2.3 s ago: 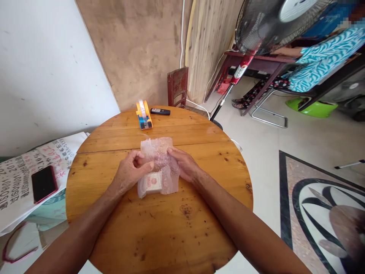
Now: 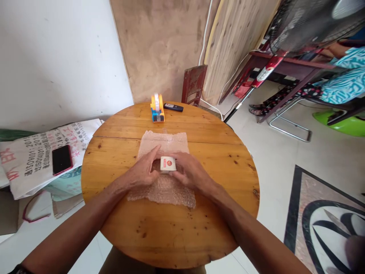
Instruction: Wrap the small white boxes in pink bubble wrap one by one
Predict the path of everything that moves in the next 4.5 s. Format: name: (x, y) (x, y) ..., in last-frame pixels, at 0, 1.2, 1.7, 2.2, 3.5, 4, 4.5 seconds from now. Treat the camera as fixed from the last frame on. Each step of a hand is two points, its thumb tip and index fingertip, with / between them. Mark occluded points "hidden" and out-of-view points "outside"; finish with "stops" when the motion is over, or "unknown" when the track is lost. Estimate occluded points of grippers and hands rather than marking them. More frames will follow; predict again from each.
small white box with red logo: (168, 164) (214, 160) (209, 161) stops
pink bubble wrap sheet: (163, 169) (163, 169) (163, 169) (165, 167) (164, 167) (154, 164) (156, 165)
left hand: (156, 172)/(162, 144) (165, 178)/(170, 155) (165, 178)/(170, 154) (164, 180)/(170, 155) (163, 180)/(161, 152) (161, 177)/(161, 152) (161, 178)/(165, 155)
right hand: (173, 170)/(169, 154) (209, 164)/(213, 151) (209, 167)/(206, 154) (174, 160)/(169, 150) (177, 157)/(171, 149) unknown

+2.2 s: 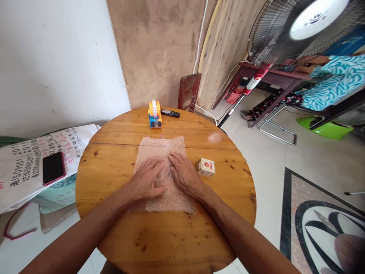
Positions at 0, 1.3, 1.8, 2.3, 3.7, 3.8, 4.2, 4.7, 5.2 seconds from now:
small white box with red logo: (206, 167) (206, 167) (206, 167) (206, 167) (207, 180) (193, 199) (173, 170) (162, 171) (161, 171)
pink bubble wrap sheet: (163, 174) (162, 174) (152, 171) (154, 172) (159, 177) stops
left hand: (162, 187)/(168, 162) (161, 188)/(158, 159) (159, 185)/(158, 159) (159, 186)/(162, 161) (162, 191)/(167, 162) (162, 190)/(170, 159) (154, 191)/(157, 155) stops

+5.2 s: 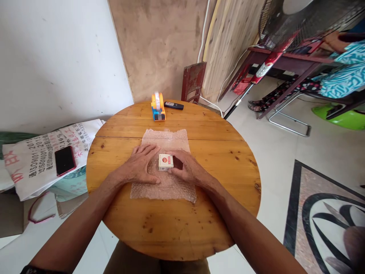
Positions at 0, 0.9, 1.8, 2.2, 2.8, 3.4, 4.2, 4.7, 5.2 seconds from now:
pink bubble wrap sheet: (164, 166) (167, 167) (166, 158) (166, 156) (165, 157) (164, 155) (162, 153) (163, 150) (162, 149)
left hand: (161, 182)/(160, 147) (155, 190)/(158, 192) (162, 159)/(158, 161) (162, 160)/(159, 154) (164, 156)/(159, 155) (164, 156)/(161, 153) (164, 156)/(162, 152) (158, 158)/(158, 153) (151, 159)/(147, 149)
right hand: (169, 170)/(164, 154) (167, 171)/(164, 152) (173, 156)/(176, 159) (173, 155)/(175, 157) (174, 152)/(174, 156) (179, 154)/(171, 152) (168, 158)/(157, 150) (168, 158)/(163, 161) (165, 163)/(163, 162)

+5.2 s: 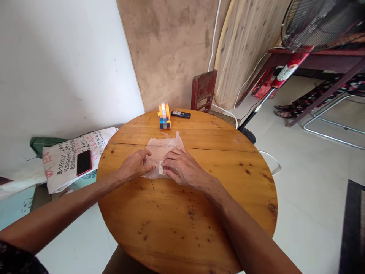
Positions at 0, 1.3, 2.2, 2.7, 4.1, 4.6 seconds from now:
pink bubble wrap sheet: (163, 157) (173, 155) (177, 161) (175, 159) (169, 159) (170, 160)
left hand: (153, 166)/(151, 156) (162, 169)/(161, 166) (166, 169)/(169, 170) (167, 170)/(170, 170) (169, 169)/(167, 168) (166, 172)/(168, 169)
right hand: (164, 171)/(163, 170) (168, 171)/(164, 168) (195, 165)/(197, 165) (185, 167)/(190, 152) (179, 172)/(171, 152) (178, 132)/(179, 136)

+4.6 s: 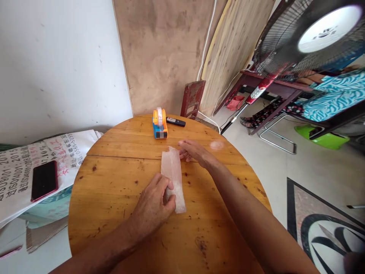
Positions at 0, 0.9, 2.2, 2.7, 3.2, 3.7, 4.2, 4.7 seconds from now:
small white box with red logo: (170, 196) (171, 196) (172, 199) (172, 200) (170, 197) (168, 207) (173, 201) (170, 194)
pink bubble wrap sheet: (172, 180) (172, 181) (172, 181) (172, 182) (171, 197) (169, 203) (173, 198) (169, 187)
left hand: (169, 196)/(171, 193) (170, 196)/(179, 180) (176, 200)/(180, 193) (174, 200)/(177, 193) (173, 199)/(166, 189) (164, 211)/(168, 191) (172, 200)/(174, 188) (167, 182)/(164, 185)
right hand: (177, 143)/(177, 147) (174, 151)/(171, 149) (165, 162)/(167, 160) (169, 165)/(174, 164) (176, 199)/(177, 202) (173, 218)/(169, 220) (177, 196)/(174, 198) (176, 178)/(173, 165)

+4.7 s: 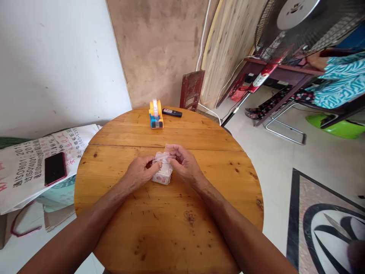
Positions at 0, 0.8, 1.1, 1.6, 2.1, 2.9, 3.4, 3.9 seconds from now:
left hand: (161, 164)/(159, 168) (165, 168)/(167, 161) (163, 169)/(165, 160) (165, 167)/(164, 153) (165, 166)/(164, 153) (163, 164)/(163, 163) stops
right hand: (168, 160)/(167, 149) (165, 171)/(168, 144) (165, 163)/(167, 146) (165, 167)/(167, 146) (166, 159)/(167, 145) (165, 159)/(163, 150) (165, 166)/(158, 157) (165, 167)/(157, 159)

